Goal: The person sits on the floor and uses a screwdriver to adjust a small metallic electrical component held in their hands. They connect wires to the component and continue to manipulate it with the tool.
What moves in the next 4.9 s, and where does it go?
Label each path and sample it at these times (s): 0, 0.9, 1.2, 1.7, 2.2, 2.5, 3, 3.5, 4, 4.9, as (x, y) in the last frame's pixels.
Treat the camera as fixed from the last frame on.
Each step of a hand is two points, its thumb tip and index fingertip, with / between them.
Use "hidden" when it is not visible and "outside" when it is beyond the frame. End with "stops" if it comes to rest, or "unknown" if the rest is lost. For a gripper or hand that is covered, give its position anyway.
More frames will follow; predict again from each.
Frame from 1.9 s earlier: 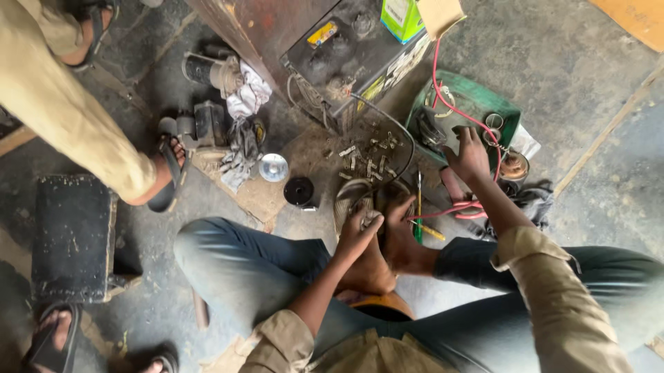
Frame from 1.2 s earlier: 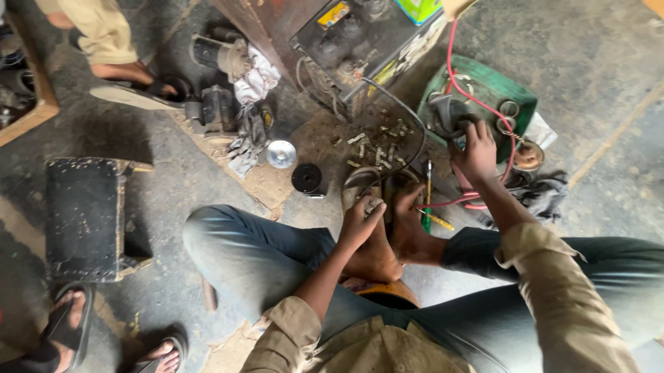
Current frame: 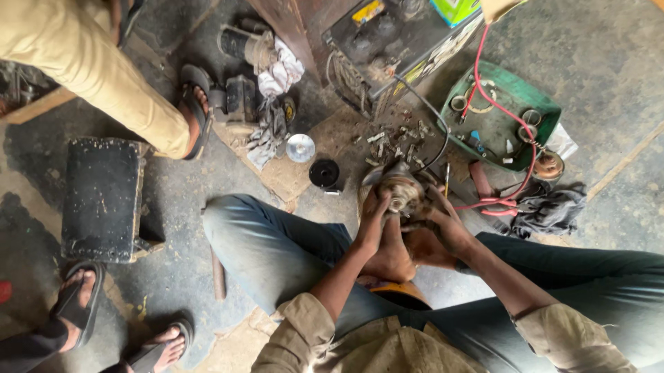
small grey metal vehicle horn: (400, 195) (394, 238) (393, 239) (387, 241) (382, 238) (389, 239) (387, 239) (383, 237) (371, 216) (382, 238)
black plastic spool: (324, 173) (316, 157) (322, 165) (449, 176) (463, 123) stops
round metal horn diaphragm disc: (300, 148) hidden hidden hidden hidden hidden (320, 149) (482, 156) (511, 132) (511, 132)
left hand: (387, 195)/(395, 182) (323, 153)/(304, 138) (329, 160)/(314, 156) (458, 168)/(439, 159) (429, 136)/(426, 138) (306, 132)/(296, 128) (334, 150)/(332, 152) (496, 161)/(482, 161) (382, 208)/(360, 180) (383, 225)/(371, 205)
right hand: (420, 203)/(415, 182) (393, 213)/(388, 220) (390, 214)/(389, 221) (381, 216)/(385, 213) (377, 214)/(382, 209) (382, 214)/(384, 221) (382, 214)/(381, 221) (377, 208)/(375, 198) (382, 190)/(374, 185) (519, 165)/(558, 171)

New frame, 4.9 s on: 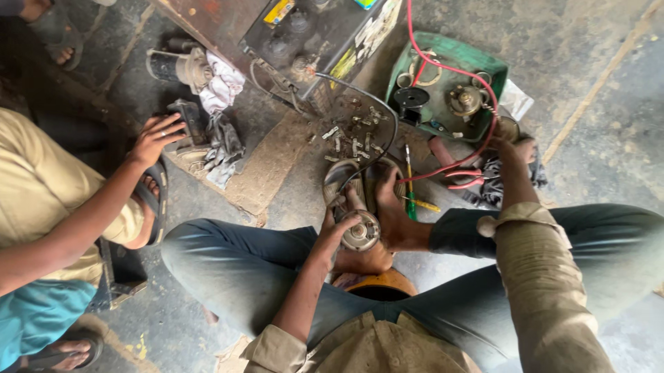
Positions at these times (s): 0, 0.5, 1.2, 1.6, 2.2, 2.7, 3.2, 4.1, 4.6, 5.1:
small grey metal vehicle horn: (360, 230) (361, 226) (365, 226) (361, 222) (360, 222) (357, 217) (350, 210) (285, 166) (275, 161) (275, 161)
rusty snail horn with twisted bracket: (504, 132) (464, 93) (421, 145) (411, 134) (426, 99) (423, 92) (410, 88) (381, 152) (376, 164) (341, 202)
left hand: (357, 218)/(345, 199) (362, 213)/(348, 193) (366, 209)/(353, 189) (362, 207)/(347, 187) (363, 206)/(342, 186) (356, 203)/(334, 185) (346, 196)/(325, 185) (279, 151)/(258, 161) (284, 143)/(278, 148) (343, 204)/(336, 186)
right hand: (483, 129)/(523, 126) (470, 102)/(471, 93) (412, 150)/(419, 168) (406, 134)/(441, 128) (412, 141)/(464, 79) (425, 129)/(447, 75) (423, 110)/(427, 73) (386, 152)/(394, 142) (376, 173)/(408, 158) (362, 201)/(373, 177)

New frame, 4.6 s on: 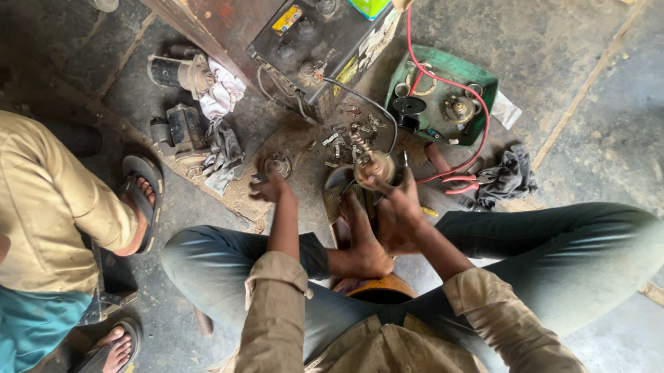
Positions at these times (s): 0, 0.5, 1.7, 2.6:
rusty snail horn with twisted bracket: (375, 170) (342, 206) (339, 218) (322, 216)
left hand: (282, 150)/(275, 156) (343, 209)/(334, 193) (336, 214)/(341, 202) (295, 202)/(333, 195)
right hand: (374, 179)/(403, 166) (362, 206)/(371, 184) (363, 215)/(360, 204) (346, 223)/(345, 216)

